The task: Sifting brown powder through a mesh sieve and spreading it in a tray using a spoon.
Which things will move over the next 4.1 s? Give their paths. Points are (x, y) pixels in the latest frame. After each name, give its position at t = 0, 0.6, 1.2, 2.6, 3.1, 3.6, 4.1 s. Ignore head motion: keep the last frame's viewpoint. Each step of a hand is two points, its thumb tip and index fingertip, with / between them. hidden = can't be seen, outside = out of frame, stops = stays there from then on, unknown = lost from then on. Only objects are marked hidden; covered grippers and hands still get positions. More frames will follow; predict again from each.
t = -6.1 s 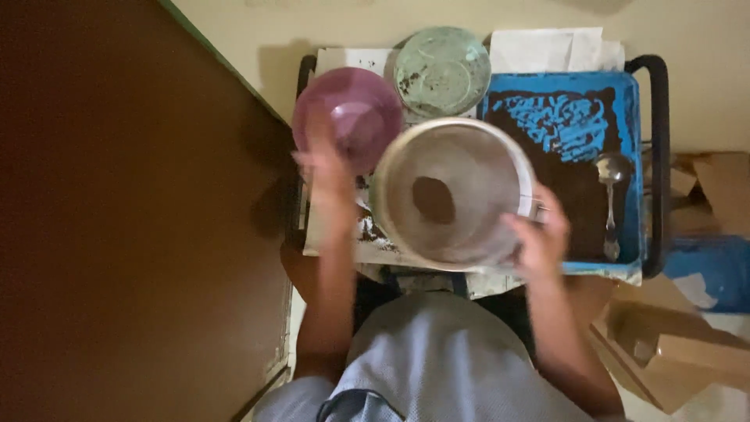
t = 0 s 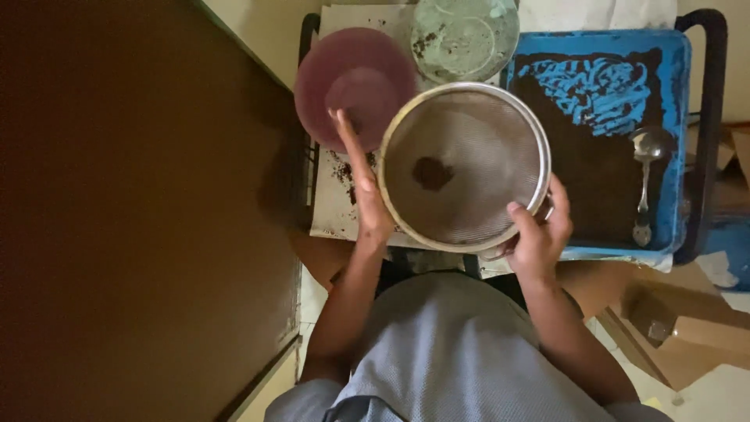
round metal mesh sieve: (464, 166) (470, 162) (475, 155) (479, 161) (469, 167) (459, 182) (456, 181)
left hand: (359, 185)/(335, 118) (358, 177)/(335, 115) (348, 173)/(323, 110) (351, 181)/(333, 116) stops
right hand: (515, 204)/(547, 172) (521, 206)/(547, 169) (525, 196)/(563, 167) (518, 207)/(555, 175) (513, 207)/(553, 175) (522, 210)/(552, 178) (515, 213)/(544, 181)

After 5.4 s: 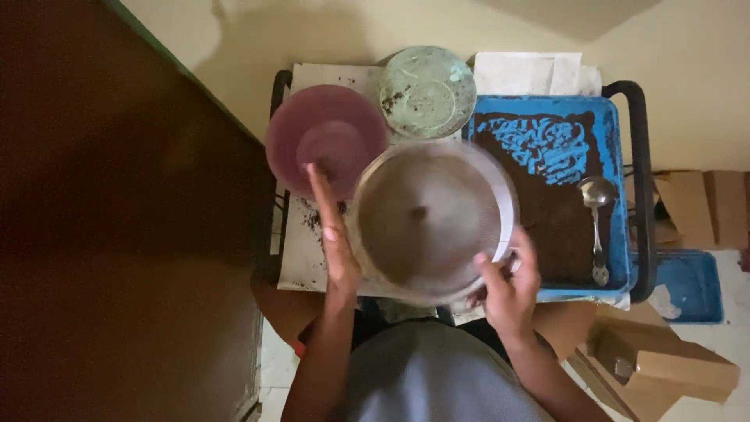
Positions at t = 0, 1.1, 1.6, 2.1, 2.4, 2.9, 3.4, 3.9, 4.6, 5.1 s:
round metal mesh sieve: (435, 222) (498, 202) (693, 203) (662, 241) (660, 225) (453, 213) (435, 208) (446, 197) (663, 243) (418, 219)
left hand: (329, 231)/(312, 174) (309, 240)/(289, 174) (311, 236)/(292, 183) (323, 232)/(300, 178) (340, 220)/(308, 176) (375, 258)/(362, 268) (385, 258)/(372, 268) (410, 259)/(400, 225) (413, 238)/(401, 196) (349, 250)/(344, 222)
right hand: (486, 256)/(515, 221) (546, 246)/(585, 212) (713, 277)/outside (691, 307)/(710, 285) (670, 311)/(739, 292) (496, 257)/(512, 230) (475, 253)/(485, 230) (486, 247)/(499, 225) (687, 311)/(727, 300) (472, 258)/(492, 228)

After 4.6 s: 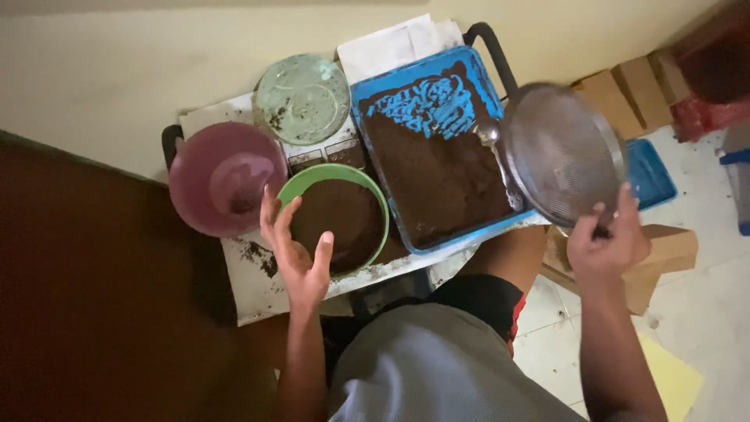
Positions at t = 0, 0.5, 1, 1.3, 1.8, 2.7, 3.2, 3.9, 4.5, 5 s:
round metal mesh sieve: (562, 156) (341, 214) (324, 225) (332, 227) (335, 227) (336, 226) stops
metal spoon: (499, 162) (499, 162) (499, 162) (507, 161) (507, 165) (477, 124) (483, 124) (498, 138) (500, 135) (410, 178)
left hand: (330, 236)/(302, 202) (284, 266)/(275, 242) (280, 266)/(279, 253) (287, 261)/(282, 250) (290, 260)/(278, 244) (292, 254)/(277, 244) (289, 256)/(278, 243) stops
right hand: (603, 210)/(626, 187) (403, 232)/(414, 197) (521, 192)/(531, 186) (526, 200)/(539, 199) (522, 207)/(532, 209) (492, 115)/(492, 106) (486, 121)/(481, 122) (506, 141)/(496, 140) (517, 137)/(509, 139) (433, 202)/(422, 201)

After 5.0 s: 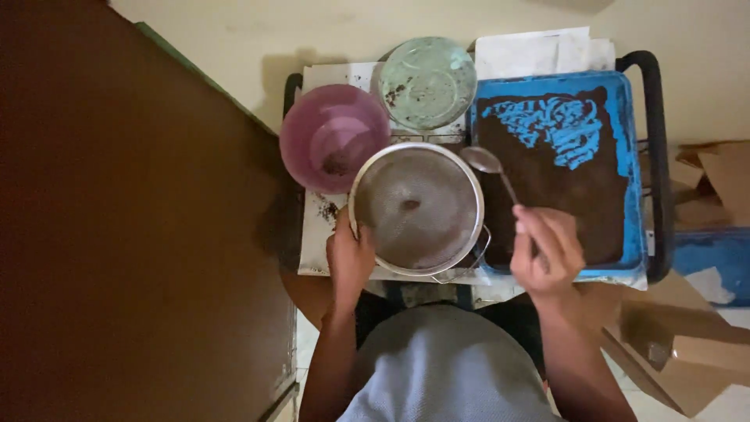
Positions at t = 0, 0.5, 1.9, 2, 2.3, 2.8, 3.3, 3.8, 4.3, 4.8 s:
metal spoon: (504, 182) (627, 185) (606, 164) (617, 172) (613, 185) (610, 184) (553, 175) (613, 186) (609, 181) (572, 168)
right hand: (526, 214)/(517, 209) (642, 198)/(634, 191) (608, 201)/(607, 190) (625, 197)/(620, 186) (624, 199)/(618, 189) (623, 197)/(621, 192) (566, 224)/(564, 210) (624, 199)/(618, 190) (623, 199)/(623, 193) (582, 211)/(577, 199)

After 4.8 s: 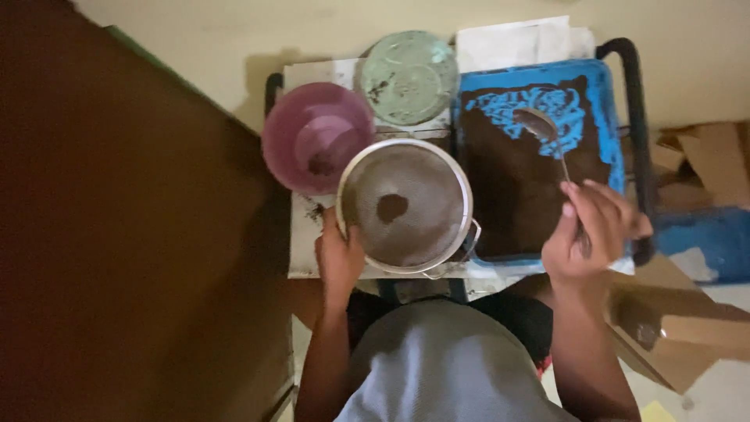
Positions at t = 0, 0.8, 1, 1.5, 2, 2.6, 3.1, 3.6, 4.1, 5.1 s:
metal spoon: (558, 155) (583, 166) (528, 173) (587, 170) (581, 174) (565, 161) (574, 176) (555, 173) (590, 168) (536, 175)
right hand: (569, 198)/(564, 186) (597, 183)/(592, 176) (550, 211)/(544, 202) (599, 186)/(594, 177) (596, 186)/(592, 179) (580, 193)/(578, 183) (594, 187)/(590, 176) (575, 203)/(570, 195) (602, 186)/(598, 176) (566, 211)/(559, 205)

